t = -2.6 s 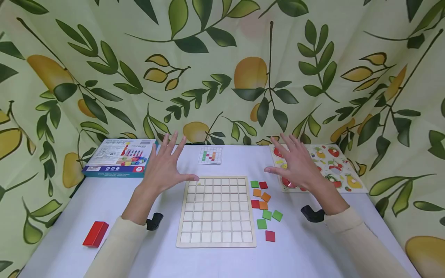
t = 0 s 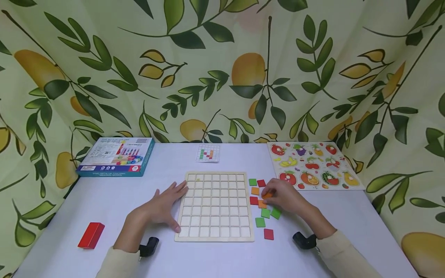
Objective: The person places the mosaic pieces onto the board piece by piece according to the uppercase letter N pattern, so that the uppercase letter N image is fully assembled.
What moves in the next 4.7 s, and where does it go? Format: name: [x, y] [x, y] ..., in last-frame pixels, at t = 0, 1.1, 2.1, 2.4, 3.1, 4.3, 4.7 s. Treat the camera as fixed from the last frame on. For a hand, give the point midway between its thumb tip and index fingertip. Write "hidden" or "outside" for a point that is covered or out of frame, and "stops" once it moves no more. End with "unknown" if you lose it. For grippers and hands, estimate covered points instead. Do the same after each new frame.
orange square tile: [267, 196] [238, 187] [223, 192] stops
right hand: [266, 201] [239, 189] [224, 195] [224, 195] [224, 196] [226, 194] [240, 193]

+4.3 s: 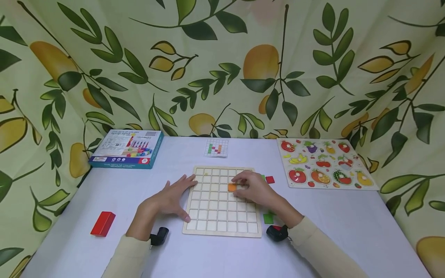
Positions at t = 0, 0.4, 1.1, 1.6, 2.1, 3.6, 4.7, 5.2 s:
orange square tile: hidden hidden [263, 188] [264, 189] [264, 190] [241, 194] [232, 196] [232, 196]
right hand: [234, 190] [249, 189] [264, 192] [265, 193] [264, 192] [242, 196] [234, 201] [234, 202]

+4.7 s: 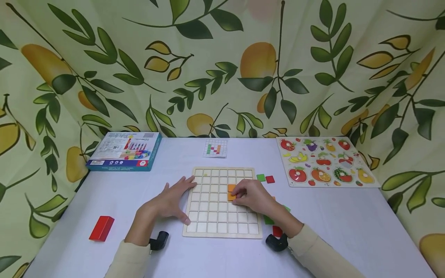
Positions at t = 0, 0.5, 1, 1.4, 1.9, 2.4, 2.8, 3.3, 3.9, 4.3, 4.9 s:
orange square tile: [271, 201] [271, 201] [271, 201] [271, 201] [271, 201] [271, 201] [271, 201] [272, 202] [272, 202] [268, 198] [250, 205]
right hand: [233, 202] [234, 203] [235, 203] [245, 196] [266, 197] [270, 203] [270, 203] [270, 206] [270, 206] [265, 202] [251, 208]

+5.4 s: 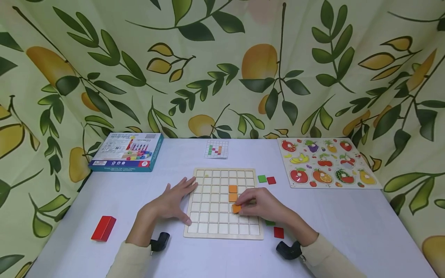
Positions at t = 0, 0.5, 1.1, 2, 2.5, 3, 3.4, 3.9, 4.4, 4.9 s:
right hand: [238, 212] [235, 213] [235, 213] [235, 214] [235, 214] [242, 204] [259, 196] [271, 183] stops

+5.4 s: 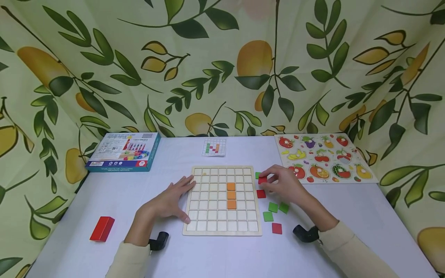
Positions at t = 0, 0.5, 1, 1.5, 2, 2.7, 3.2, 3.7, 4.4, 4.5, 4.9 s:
red square tile: [263, 180] [248, 196] [234, 210] [233, 213] stops
right hand: [263, 183] [248, 199] [235, 216] [234, 220] [234, 220] [233, 221] [236, 219] [245, 212] [263, 198] stops

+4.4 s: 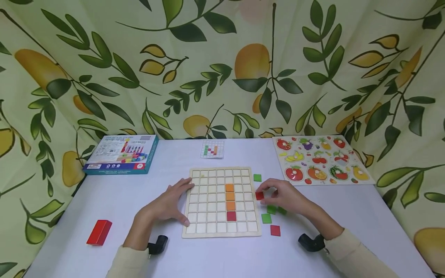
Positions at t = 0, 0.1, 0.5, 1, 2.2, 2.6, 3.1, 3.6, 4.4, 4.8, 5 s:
red square tile: [259, 195] [259, 195] [260, 197] [259, 196] [231, 199] [225, 203] [223, 206] stops
right hand: [261, 200] [261, 200] [260, 200] [261, 199] [232, 202] [225, 208] [224, 210] stops

